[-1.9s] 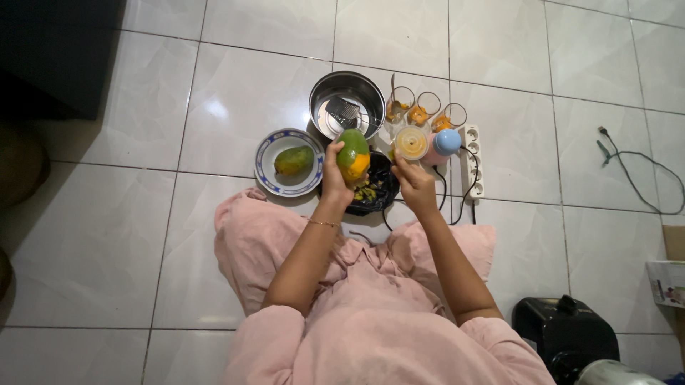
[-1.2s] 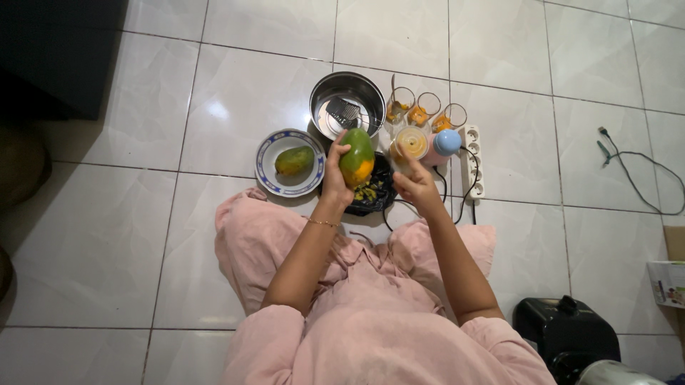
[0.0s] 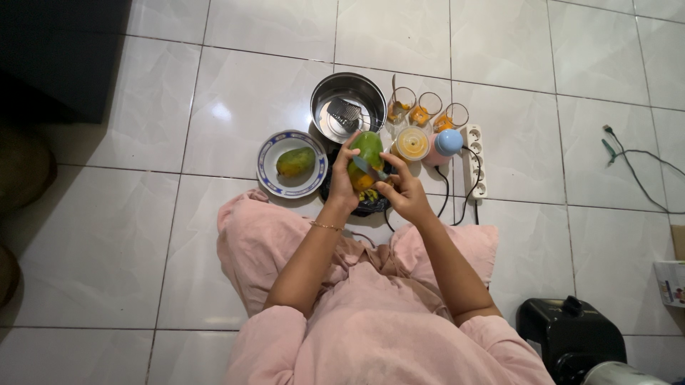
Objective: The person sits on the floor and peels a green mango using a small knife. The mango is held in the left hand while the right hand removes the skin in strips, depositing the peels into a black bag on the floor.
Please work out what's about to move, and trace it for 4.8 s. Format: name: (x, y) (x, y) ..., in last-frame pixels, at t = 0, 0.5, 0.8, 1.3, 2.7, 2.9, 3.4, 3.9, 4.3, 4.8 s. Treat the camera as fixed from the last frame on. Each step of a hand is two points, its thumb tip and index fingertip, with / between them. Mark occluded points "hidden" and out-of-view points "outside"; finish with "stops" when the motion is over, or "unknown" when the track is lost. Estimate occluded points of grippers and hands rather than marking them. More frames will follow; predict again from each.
small knife: (374, 173) (372, 168) (372, 164) (372, 162) (374, 158) (374, 158) (390, 153) (387, 161) (388, 163) (393, 170)
left hand: (355, 151)/(360, 130) (353, 150)/(359, 131) (352, 150)/(360, 131) (351, 150)/(358, 132) (355, 151)/(356, 132) (354, 151)/(355, 132) (345, 148)/(352, 136) (340, 139)/(362, 140) (342, 150)/(358, 148) (356, 148)/(359, 150)
right hand: (378, 184)/(384, 153) (378, 182)/(379, 159) (378, 180)/(379, 160) (381, 175)/(379, 162) (381, 173)/(383, 152) (382, 172)/(383, 152) (393, 169)/(398, 148) (392, 176)/(384, 161) (396, 181)/(382, 164) (393, 183)/(399, 149)

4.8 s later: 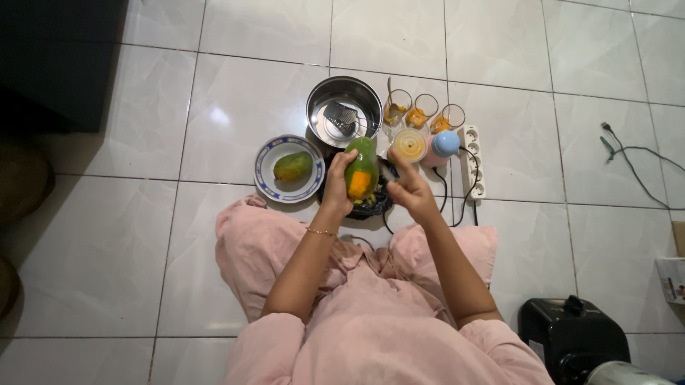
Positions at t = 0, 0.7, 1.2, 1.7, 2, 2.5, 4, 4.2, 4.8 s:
small knife: (390, 173) (372, 181) (369, 180) (367, 177) (368, 177) (368, 178) (371, 171) (370, 168) (369, 164)
right hand: (390, 186)/(395, 152) (378, 194)/(380, 157) (376, 191)/(379, 155) (374, 189)/(378, 154) (374, 189)/(380, 153) (376, 189)/(381, 153) (379, 186)/(378, 157) (379, 183)/(378, 158) (379, 179)/(377, 157)

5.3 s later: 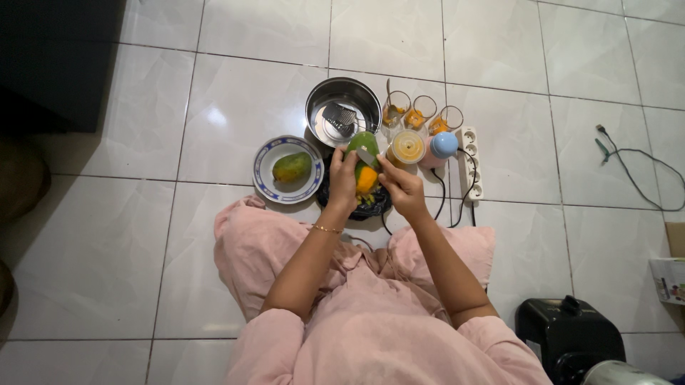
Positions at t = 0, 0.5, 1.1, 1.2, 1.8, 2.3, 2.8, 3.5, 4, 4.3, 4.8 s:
partly peeled green mango: (365, 163) (367, 165) (362, 171) (360, 172) (347, 166) (351, 166) (361, 167) stops
small knife: (372, 163) (376, 166) (396, 147) (396, 148) (373, 175) (389, 166) (371, 180) (371, 178) (368, 172) (367, 169) (365, 167)
left hand: (353, 150)/(357, 150) (358, 151)/(361, 151) (358, 155)/(354, 158) (354, 156)/(352, 159) (337, 151)/(339, 153) (339, 153)/(339, 157) (356, 155)/(352, 153) (360, 156)/(355, 154) (359, 155)/(353, 156) stops
right hand: (381, 178)/(381, 157) (382, 182)/(382, 158) (398, 162)/(402, 142) (399, 163)/(403, 143) (384, 190)/(370, 175) (385, 174)/(394, 147) (377, 191)/(379, 151) (376, 189)/(380, 154) (375, 184)/(376, 159) stops

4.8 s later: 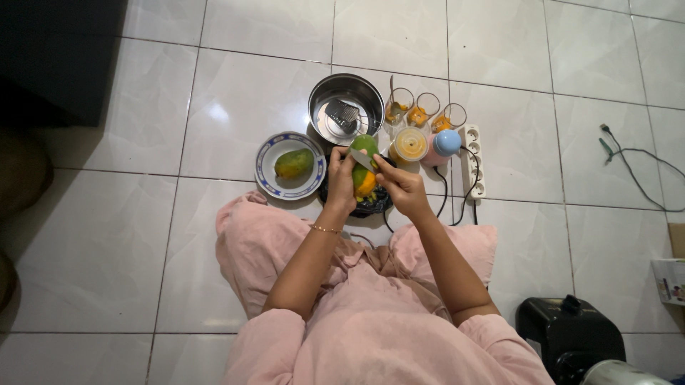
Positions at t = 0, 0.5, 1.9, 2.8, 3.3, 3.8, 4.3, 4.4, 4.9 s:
small knife: (368, 164) (389, 154) (378, 178) (377, 176) (377, 172) (383, 175) stops
left hand: (358, 150)/(353, 153) (358, 155)/(352, 156) (359, 156)/(361, 152) (365, 156)/(363, 151) (365, 153)/(363, 150) (364, 158)/(364, 153) stops
right hand: (377, 178)/(376, 156) (391, 168)/(395, 146) (382, 189)/(390, 148) (381, 185)/(392, 143) (385, 183)/(396, 143) (390, 184)/(399, 146) (390, 184)/(395, 147) (391, 182)/(395, 145) (390, 181)/(389, 158)

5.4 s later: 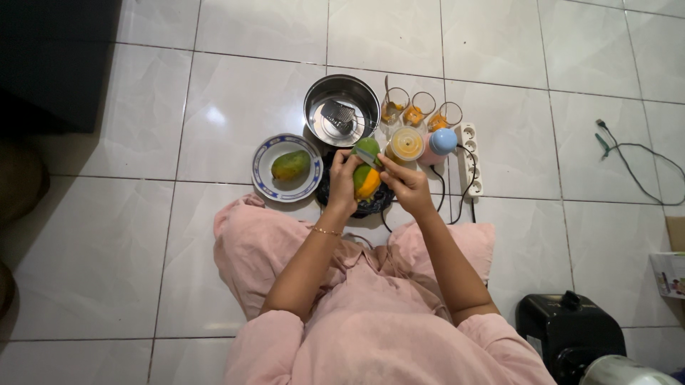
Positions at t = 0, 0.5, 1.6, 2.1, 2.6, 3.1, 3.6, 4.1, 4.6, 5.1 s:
partly peeled green mango: (367, 168) (366, 169) (364, 169) (366, 170) (366, 170) (367, 170) (366, 172) (338, 148) (328, 160) (335, 156)
small knife: (372, 164) (372, 162) (375, 156) (386, 157) (376, 175) (372, 165) (371, 159) (372, 148) (357, 146) (380, 89)
left hand: (358, 155)/(357, 155) (357, 155)/(354, 155) (360, 157)/(353, 154) (359, 157)/(360, 154) (356, 159)/(360, 153) (357, 160)/(360, 156) (356, 159)/(356, 157) (333, 130)/(324, 119) (313, 142)/(331, 146) (323, 135)/(338, 140)
right hand: (382, 177)/(381, 156) (382, 175)/(381, 156) (382, 169)/(380, 153) (396, 167)/(382, 153) (385, 187)/(382, 156) (381, 182)/(380, 158) (381, 174)/(378, 154) (375, 163)/(373, 143) (364, 148)/(360, 143) (370, 102)/(372, 101)

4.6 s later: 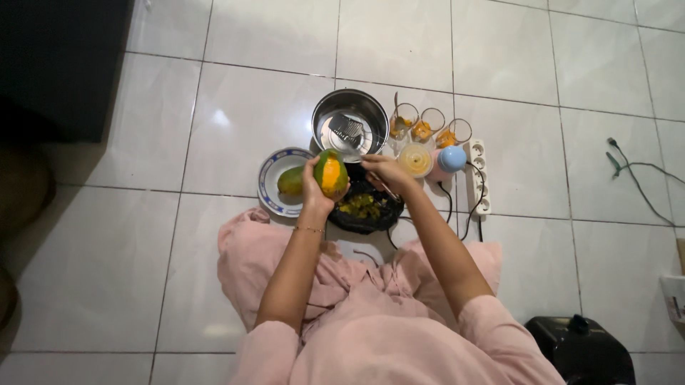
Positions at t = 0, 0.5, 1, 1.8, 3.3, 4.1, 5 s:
partly peeled green mango: (331, 174) (338, 170) (370, 177) (371, 180) (369, 187) (355, 185) (371, 184)
small knife: (360, 160) (383, 105) (385, 184) (380, 171) (375, 167) (377, 182) (381, 190)
left hand: (317, 157)/(334, 160) (327, 150)/(341, 155) (364, 162)/(367, 153) (366, 171)/(364, 157) (364, 171)/(366, 162) (339, 169)/(353, 170) (369, 171)/(368, 161)
right hand: (366, 162)/(363, 158) (373, 118)/(375, 117) (390, 194)/(389, 160) (385, 187)/(385, 167) (383, 182)/(383, 164) (381, 191)/(375, 180) (385, 201)/(389, 157)

